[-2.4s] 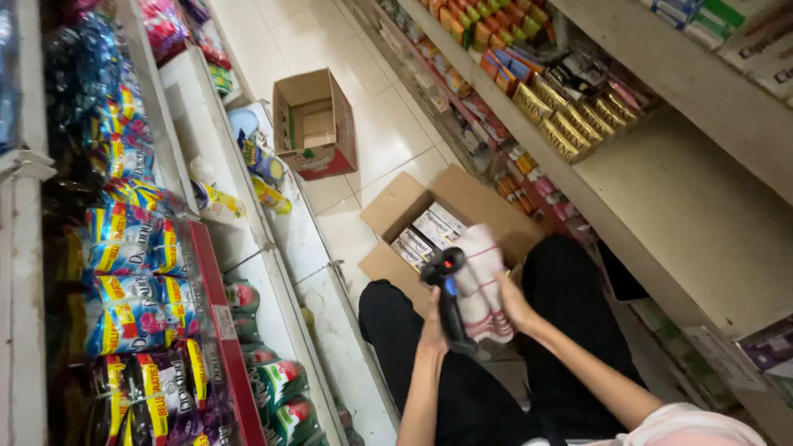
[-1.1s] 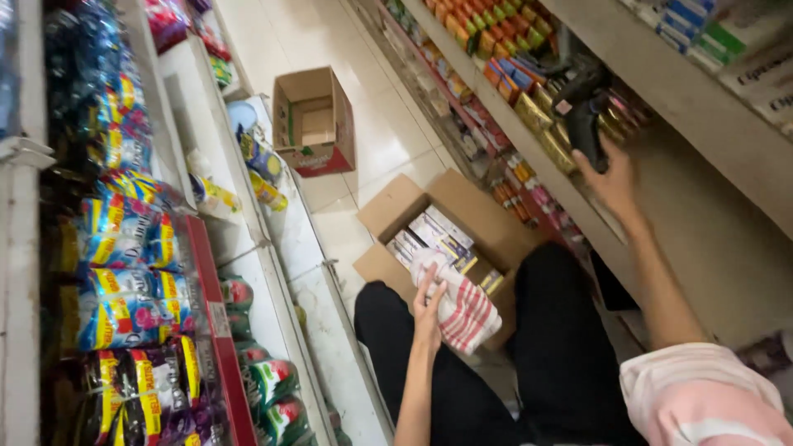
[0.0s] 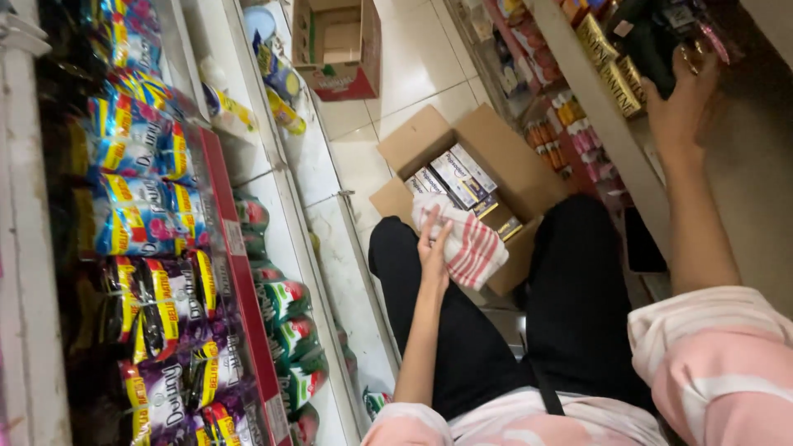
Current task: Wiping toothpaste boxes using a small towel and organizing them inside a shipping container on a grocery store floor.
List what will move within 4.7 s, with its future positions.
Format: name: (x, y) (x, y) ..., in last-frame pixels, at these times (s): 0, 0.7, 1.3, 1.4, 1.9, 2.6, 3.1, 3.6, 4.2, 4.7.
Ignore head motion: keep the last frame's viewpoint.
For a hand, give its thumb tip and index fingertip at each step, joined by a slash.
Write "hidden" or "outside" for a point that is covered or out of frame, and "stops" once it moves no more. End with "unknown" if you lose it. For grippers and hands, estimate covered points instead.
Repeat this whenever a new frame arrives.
black handheld barcode scanner: (644, 43) hidden hidden hidden hidden (622, 58) stops
white towel with red stripes: (463, 243) (425, 240) (438, 259) (442, 267) (436, 253) (469, 256) (473, 235) (505, 259) (436, 270) (443, 218)
white and purple Pepsodent toothpaste box: (508, 229) (508, 229) (460, 221) (462, 219) (461, 220) (437, 251) (456, 301) (464, 294) (430, 305) (457, 319)
left hand: (451, 226)/(440, 209) (443, 263)/(439, 242) (441, 290)/(453, 271) (445, 300)/(460, 283) (448, 278)/(456, 266) (444, 249)/(450, 243) (425, 260)/(465, 247) (447, 258)/(461, 244) (453, 257)/(458, 242) (446, 264)/(462, 246)
right hand: (643, 85)/(684, 52) (464, 229)/(465, 208) (475, 242)/(467, 235) (472, 242)/(460, 239) (474, 240)/(472, 235) (458, 261)/(467, 234) (472, 269)/(474, 253) (517, 243)/(506, 241) (454, 312)/(452, 279) (444, 260)/(439, 218)

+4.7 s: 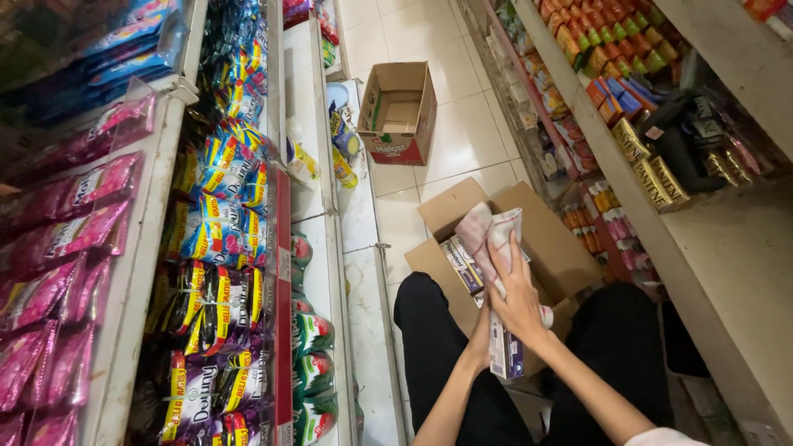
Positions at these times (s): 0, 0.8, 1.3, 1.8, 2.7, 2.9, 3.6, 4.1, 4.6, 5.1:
white towel with red stripes: (492, 245) (500, 253) (533, 264) (539, 269) (530, 277) (520, 267) (500, 254) (479, 280) (464, 323) (466, 334)
white and purple Pepsodent toothpaste box: (502, 322) (507, 331) (516, 329) (517, 330) (514, 329) (509, 327) (507, 329) (490, 321) (477, 301) (473, 301)
left hand: (484, 297)/(500, 286) (497, 304)/(510, 293) (518, 309)/(521, 298) (523, 314)/(520, 296) (514, 306)/(515, 296) (510, 302)/(519, 299) (498, 304)/(507, 295) (469, 295)/(499, 288) (464, 291)/(491, 284) (457, 289)/(479, 282)
right hand: (486, 285)/(489, 244) (497, 293)/(509, 251) (532, 283)/(543, 276) (537, 284)/(547, 276) (527, 280)/(528, 271) (523, 284)/(526, 266) (494, 284)/(507, 247) (479, 319)/(480, 279) (472, 359)/(465, 331) (485, 365)/(471, 338)

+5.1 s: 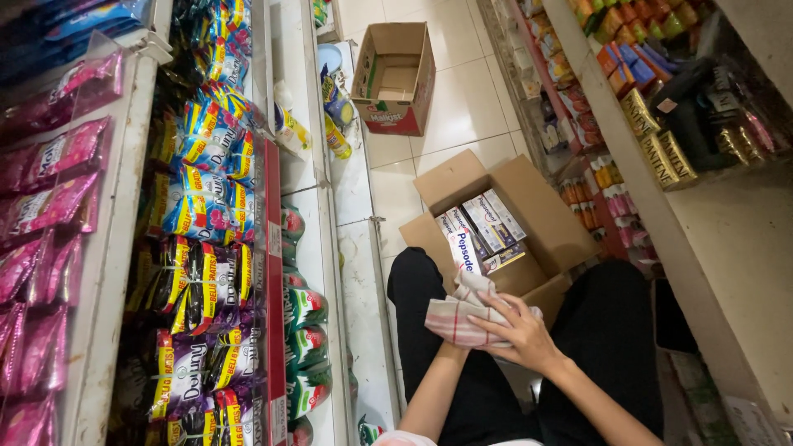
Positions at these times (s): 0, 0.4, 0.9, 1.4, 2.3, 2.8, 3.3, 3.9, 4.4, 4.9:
white towel with red stripes: (466, 315) (463, 312) (467, 311) (466, 312) (494, 290) (522, 259) (544, 268) (490, 298) (489, 303) (472, 319)
white and purple Pepsodent toothpaste box: (473, 279) (476, 276) (481, 271) (479, 274) (496, 288) (507, 317) (498, 298) (479, 283) (472, 279) (479, 282)
left hand: (457, 267)/(480, 260) (458, 274)/(481, 267) (454, 281)/(480, 276) (457, 272)/(485, 269) (483, 283)/(504, 286) (501, 290)/(506, 288) (482, 279)/(511, 290) (458, 274)/(471, 269) (464, 272)/(487, 269) (468, 280)/(495, 288)
right hand: (484, 347)/(472, 319) (486, 345)/(467, 317) (477, 352)/(465, 318) (482, 339)/(466, 316) (487, 322)/(507, 282) (515, 263)/(528, 243) (560, 253)/(554, 241) (490, 312)/(490, 284) (502, 324)/(504, 303) (483, 341)/(475, 322)

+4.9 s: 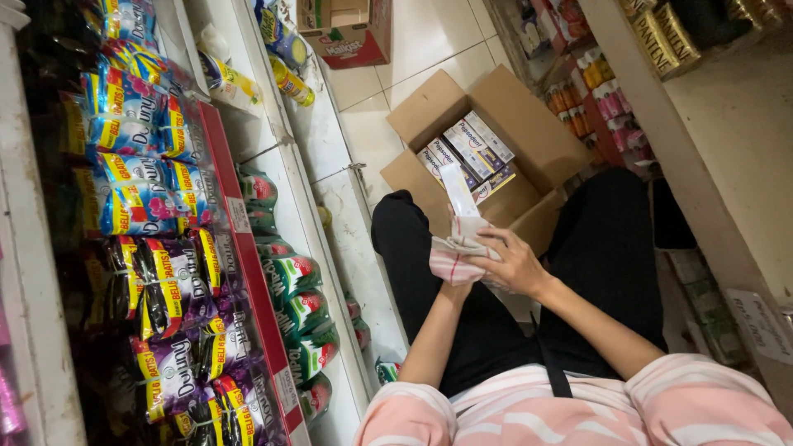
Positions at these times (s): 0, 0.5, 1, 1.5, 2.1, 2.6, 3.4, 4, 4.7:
white towel with red stripes: (462, 255) (553, 223) (488, 219) (539, 238) (515, 238) (501, 196) (509, 235) stops
white and purple Pepsodent toothpaste box: (466, 213) (472, 214) (498, 226) (514, 266) (499, 229) (503, 214) outside outside (761, 302)
left hand: (453, 214)/(483, 216) (456, 210)/(484, 208) (490, 219)/(501, 211) (522, 230)/(538, 238) (472, 207)/(512, 214) (467, 202)/(487, 192) (504, 207)/(503, 189) stops
right hand: (478, 274)/(466, 258) (590, 192)/(569, 180) (489, 245)/(491, 208) (538, 199)/(551, 191) (521, 201)/(512, 201) (509, 218)/(522, 186) (784, 199)/outside outside outside

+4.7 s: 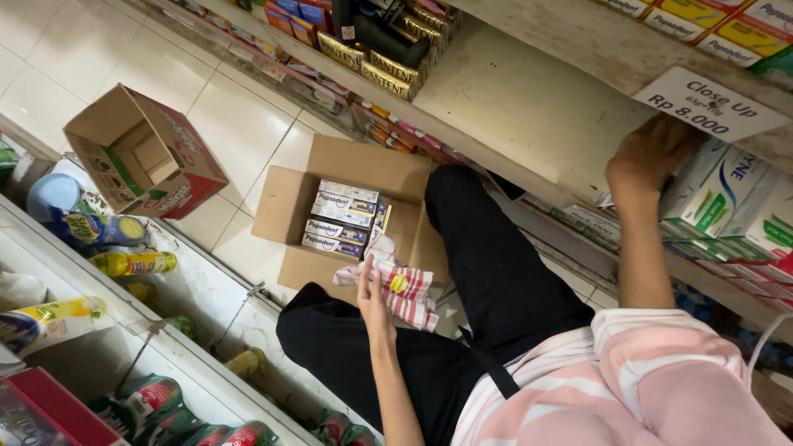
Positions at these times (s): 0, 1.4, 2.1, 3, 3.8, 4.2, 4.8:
white towel with red stripes: (396, 285) (395, 299) (391, 303) (340, 280) (343, 271) (375, 267) (374, 285)
white and purple Pepsodent toothpaste box: (615, 193) (581, 237) stops
white and purple Pepsodent toothpaste box: (380, 223) (380, 223) (374, 237) (309, 213) (348, 299) (355, 303) (360, 283)
left hand: (376, 270)/(372, 255) (377, 282)/(374, 272) (413, 314)/(414, 305) (364, 271)/(364, 272) (313, 312)/(337, 280) (318, 309)/(361, 290) (337, 294)/(358, 271)
right hand: (629, 154)/(670, 113) (441, 220)/(424, 188) (362, 239)/(355, 211) (324, 210)/(333, 212) (375, 273)/(369, 237) (380, 281)/(384, 242) (395, 314)/(397, 299)

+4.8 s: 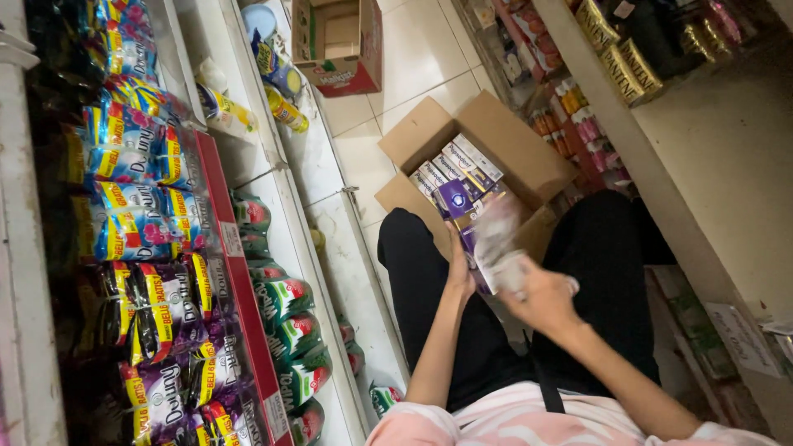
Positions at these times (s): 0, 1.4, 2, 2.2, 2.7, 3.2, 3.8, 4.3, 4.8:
white towel with red stripes: (499, 245) (494, 189) (464, 243) (475, 197) (479, 234) (470, 240) (463, 230) (488, 201) (492, 215)
white and purple Pepsodent toothpaste box: (471, 235) (488, 253) (471, 228) (481, 251) (477, 254) (470, 257) (471, 257) (480, 263) (476, 273)
left hand: (452, 231)/(475, 224) (485, 231)/(494, 236) (468, 235)/(478, 227) (466, 234)/(478, 228) (456, 239)/(480, 232) (447, 230)/(477, 220) (452, 232)/(470, 227) (455, 234)/(478, 235) (470, 228)/(487, 236)
right hand: (503, 281)/(510, 271) (496, 209)/(491, 198) (468, 280)/(468, 228) (465, 229)/(483, 181) (478, 260)/(475, 249) (464, 277)/(481, 230) (472, 271)/(469, 221) (483, 242)/(492, 206) (488, 216)/(497, 191)

